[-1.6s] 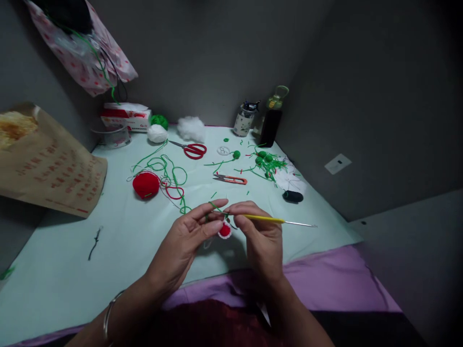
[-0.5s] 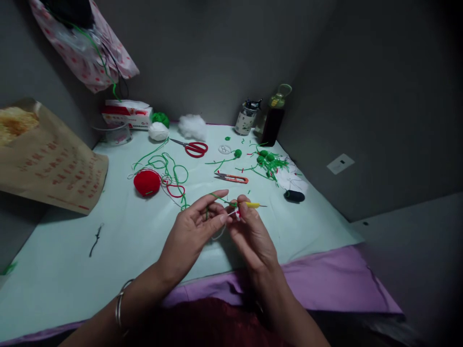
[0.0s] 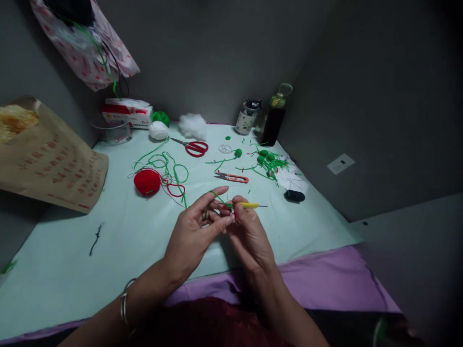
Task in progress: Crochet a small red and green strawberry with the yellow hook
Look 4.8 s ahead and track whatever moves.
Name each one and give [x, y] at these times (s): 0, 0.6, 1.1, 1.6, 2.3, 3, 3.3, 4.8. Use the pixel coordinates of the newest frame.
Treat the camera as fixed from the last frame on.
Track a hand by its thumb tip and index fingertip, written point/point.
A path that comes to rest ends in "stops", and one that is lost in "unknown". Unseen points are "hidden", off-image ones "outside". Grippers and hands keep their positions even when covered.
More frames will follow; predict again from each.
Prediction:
yellow crochet hook: [248, 205] [248, 206] [249, 206] [252, 211] [256, 214] [261, 220] [263, 213] [277, 242]
small crocheted strawberry piece: [232, 213] [231, 218] [233, 220] [229, 221] [227, 217] [224, 218] [220, 220] [218, 220]
green yarn strand: [218, 197] [216, 197] [214, 196] [211, 198] [210, 196] [207, 200] [205, 199] [203, 201]
left hand: [234, 216]/[228, 189] [231, 215]/[228, 191] [225, 211]/[224, 187] [227, 216]/[223, 191] [225, 215]/[219, 189] [223, 214]/[218, 191] [219, 213]/[216, 191] [220, 218]/[216, 196]
right hand: [237, 204]/[233, 200] [235, 205]/[232, 201] [235, 206]/[234, 203] [229, 209]/[228, 206] [228, 209]/[230, 204] [228, 211]/[231, 208] [236, 210]/[236, 206] [241, 229]/[232, 228]

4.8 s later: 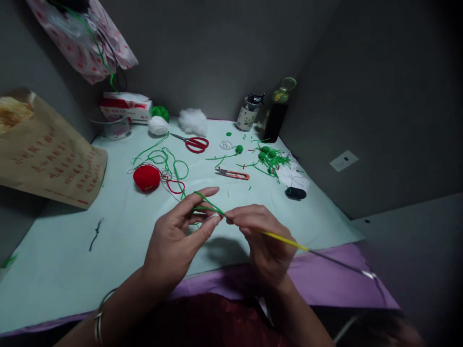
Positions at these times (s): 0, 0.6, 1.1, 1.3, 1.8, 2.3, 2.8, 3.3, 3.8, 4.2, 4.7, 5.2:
yellow crochet hook: [281, 239] [269, 216] [267, 238] [264, 253] [256, 242] [258, 223] [258, 222] [258, 227] [260, 237] [262, 245] [276, 228] [274, 219]
green yarn strand: [204, 198] [199, 198] [201, 196] [202, 197] [206, 193] [215, 200] [197, 197] [196, 191] [200, 195] [200, 193] [206, 199] [206, 198]
left hand: [222, 214]/[218, 192] [219, 211]/[211, 187] [221, 213]/[211, 187] [220, 213]/[212, 189] [209, 197]/[222, 192] [217, 215]/[228, 193] [192, 207]/[203, 183] [200, 195]/[207, 180] [221, 214]/[212, 186] [220, 212]/[211, 182] [220, 216]/[219, 191] [220, 220]/[221, 191]
right hand: [243, 226]/[234, 225] [233, 221]/[224, 221] [231, 222]/[225, 216] [229, 224]/[221, 217] [224, 222]/[217, 216] [226, 212]/[222, 211] [224, 213]/[223, 213] [223, 215]/[222, 214] [227, 218]/[223, 213] [229, 223]/[221, 216] [243, 221]/[234, 219] [249, 217]/[239, 218]

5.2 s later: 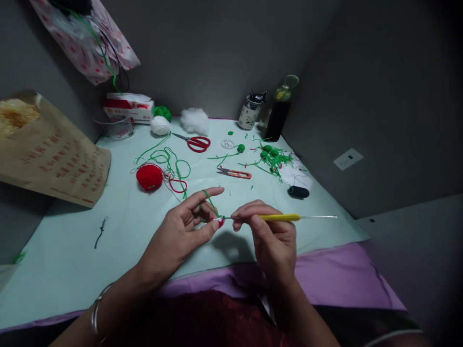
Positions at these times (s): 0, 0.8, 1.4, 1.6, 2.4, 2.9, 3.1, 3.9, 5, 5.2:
yellow crochet hook: [276, 218] [264, 221] [263, 216] [263, 212] [271, 210] [243, 272] [267, 232] [277, 232] [273, 259] [281, 220]
small crocheted strawberry piece: [220, 223] [225, 219] [221, 220] [215, 218] [216, 223] [220, 223] [228, 223] [229, 226] [218, 226] [216, 225]
right hand: [252, 216]/[242, 217] [234, 218]/[226, 213] [239, 213]/[231, 212] [240, 210]/[232, 210] [249, 209]/[239, 215] [225, 235]/[215, 225] [236, 220]/[229, 217] [241, 225]/[229, 225] [236, 235]/[226, 227] [254, 218]/[244, 218]

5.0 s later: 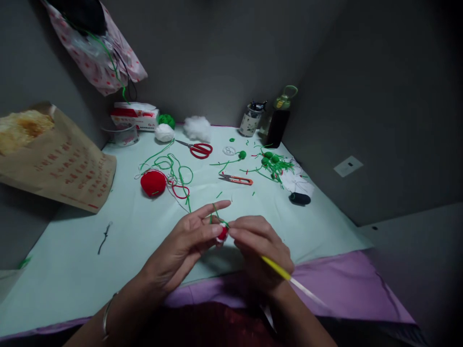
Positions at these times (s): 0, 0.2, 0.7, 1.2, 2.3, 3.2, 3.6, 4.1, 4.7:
yellow crochet hook: [275, 267] [283, 228] [244, 268] [263, 220] [277, 227] [271, 221] [274, 222] [273, 223] [263, 213]
small crocheted strawberry piece: [221, 233] [219, 232] [217, 223] [225, 228] [220, 228] [219, 231] [217, 230] [218, 232] [223, 231]
left hand: [227, 225]/[230, 201] [225, 223]/[225, 200] [225, 219]/[224, 199] [229, 224]/[228, 202] [221, 223]/[222, 204] [224, 222]/[225, 211] [222, 221]/[221, 215] [222, 223]/[221, 218] [225, 227]/[219, 199]
right hand: [238, 242]/[229, 234] [256, 225]/[246, 225] [229, 231]/[219, 220] [239, 218]/[232, 218] [249, 225]/[237, 225] [245, 215]/[237, 213] [251, 217]/[243, 217] [248, 218]/[240, 219] [248, 213]/[238, 217]

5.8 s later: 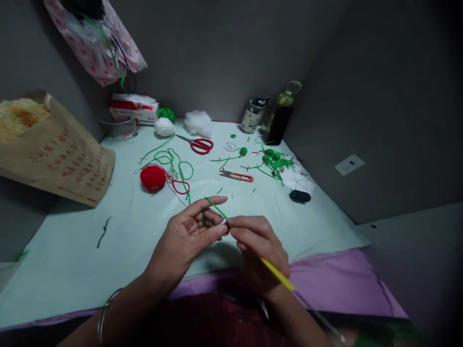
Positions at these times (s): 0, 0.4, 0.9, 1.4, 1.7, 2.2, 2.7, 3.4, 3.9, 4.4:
yellow crochet hook: [277, 274] [279, 216] [271, 277] [273, 223] [248, 263] [266, 217] [272, 212] [244, 278] [267, 213] [277, 220]
small crocheted strawberry piece: [226, 227] [230, 237] [224, 224] [224, 230] [220, 222] [225, 223] [220, 225] [223, 225] [223, 224] [214, 220]
left hand: [230, 225]/[227, 199] [227, 228]/[233, 203] [226, 224]/[221, 194] [226, 223]/[225, 200] [224, 220]/[221, 196] [226, 222]/[226, 201] [218, 220]/[221, 203] [226, 224]/[224, 198] [224, 219]/[222, 196] [220, 215]/[223, 202]
right hand: [239, 241]/[229, 232] [260, 220]/[248, 226] [232, 241]/[224, 231] [249, 218]/[239, 220] [229, 230]/[220, 221] [240, 213]/[233, 213] [253, 213]/[242, 217] [228, 238]/[216, 230] [244, 212]/[234, 211] [249, 217]/[239, 215]

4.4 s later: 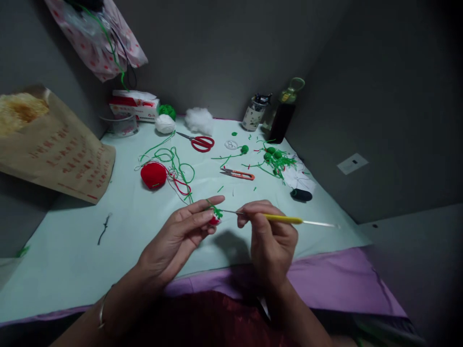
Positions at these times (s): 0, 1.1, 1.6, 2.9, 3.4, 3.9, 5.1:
yellow crochet hook: [279, 219] [283, 227] [244, 277] [268, 210] [279, 215] [262, 277] [266, 216]
small crocheted strawberry piece: [215, 218] [223, 223] [221, 223] [223, 221] [221, 224] [223, 222] [225, 227]
right hand: [251, 215]/[240, 213] [252, 223]/[240, 222] [228, 238]/[216, 230] [247, 210]/[237, 210] [254, 216]/[243, 218] [233, 237]/[220, 229] [247, 212]/[238, 214]

